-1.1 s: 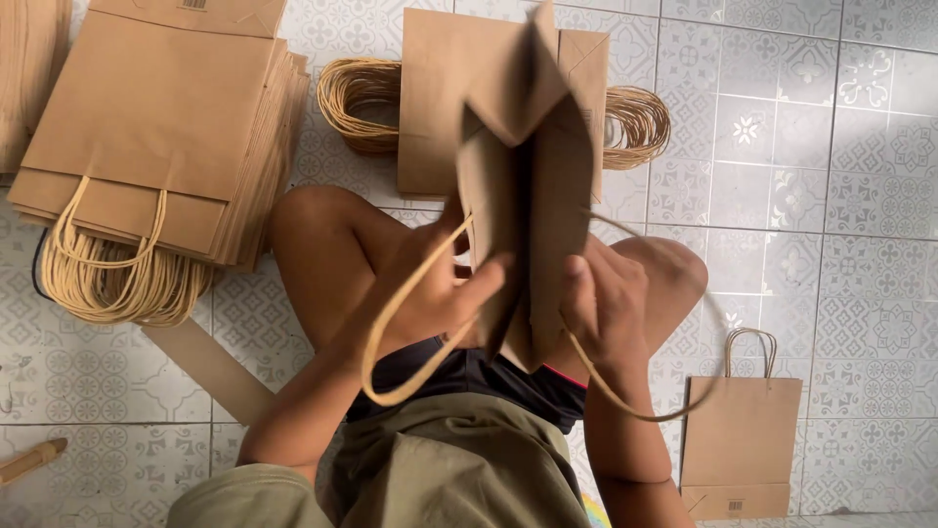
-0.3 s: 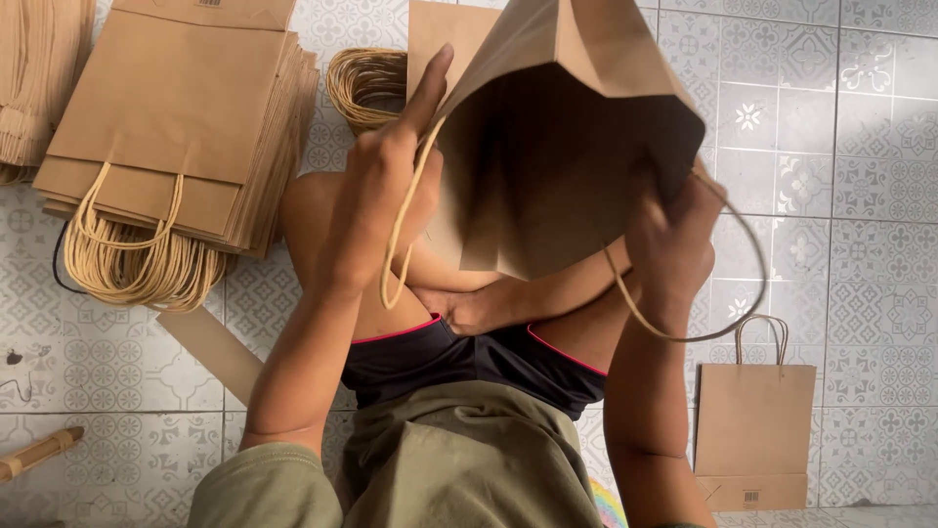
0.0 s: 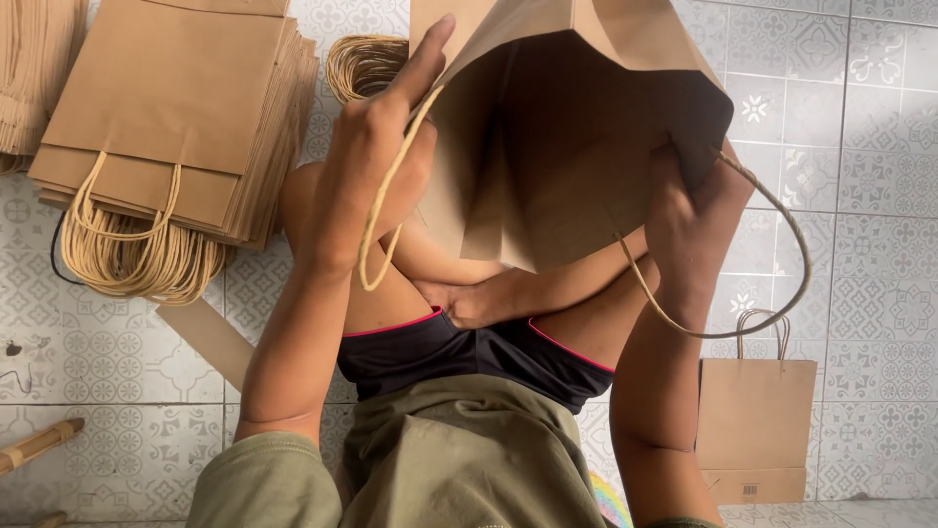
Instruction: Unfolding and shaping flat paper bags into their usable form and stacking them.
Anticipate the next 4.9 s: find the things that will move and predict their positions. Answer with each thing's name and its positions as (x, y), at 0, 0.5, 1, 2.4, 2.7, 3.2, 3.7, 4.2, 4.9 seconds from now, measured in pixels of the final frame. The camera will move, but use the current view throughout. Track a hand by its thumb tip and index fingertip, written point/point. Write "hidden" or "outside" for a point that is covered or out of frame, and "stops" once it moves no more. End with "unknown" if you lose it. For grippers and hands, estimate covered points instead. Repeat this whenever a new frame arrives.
brown paper bag with twine handles: (569, 117) (572, 115) (544, 146) (510, 91) (528, 87) (537, 102) (527, 73) (520, 87) (517, 91)
left hand: (410, 130)/(439, 22) (409, 129)/(435, 24) (487, 154)/(532, 65) (283, 63)/(328, 48) (302, 68)/(316, 56) (321, 35)/(314, 36) (308, 48)/(324, 28) (339, 70)/(339, 44) (346, 74)/(342, 45)
right hand: (671, 155)/(660, 141) (683, 154)/(671, 132) (563, 168)/(614, 77) (608, 124)/(603, 106) (626, 112)/(624, 98) (654, 98)/(659, 79) (644, 81)/(637, 70) (616, 91)/(627, 74) (597, 101)/(620, 76)

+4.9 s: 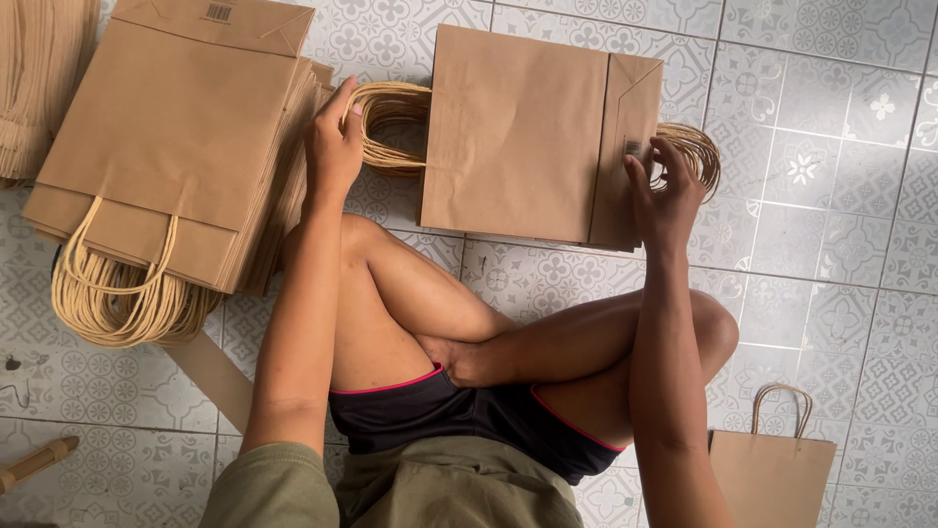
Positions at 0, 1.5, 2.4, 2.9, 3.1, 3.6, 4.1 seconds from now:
brown paper bag with twine handles: (539, 138) (531, 139) (435, 177) (435, 177) (435, 177) hidden hidden
brown paper bag with twine handles: (173, 106) (173, 106) (134, 168) (134, 172) (111, 177) (447, 182) (518, 179)
left hand: (355, 111)/(352, 80) (435, 132)/(433, 108) (36, 330)/(36, 326) (36, 336)/(21, 335) outside (110, 175)/(137, 156) (375, 216)/(328, 127)
right hand: (626, 162)/(655, 139) (612, 151)/(626, 116) (255, 84)/(245, 50) (257, 84)/(238, 36) (307, 124)/(270, 80) (577, 239)/(578, 207) (569, 277)/(577, 237)

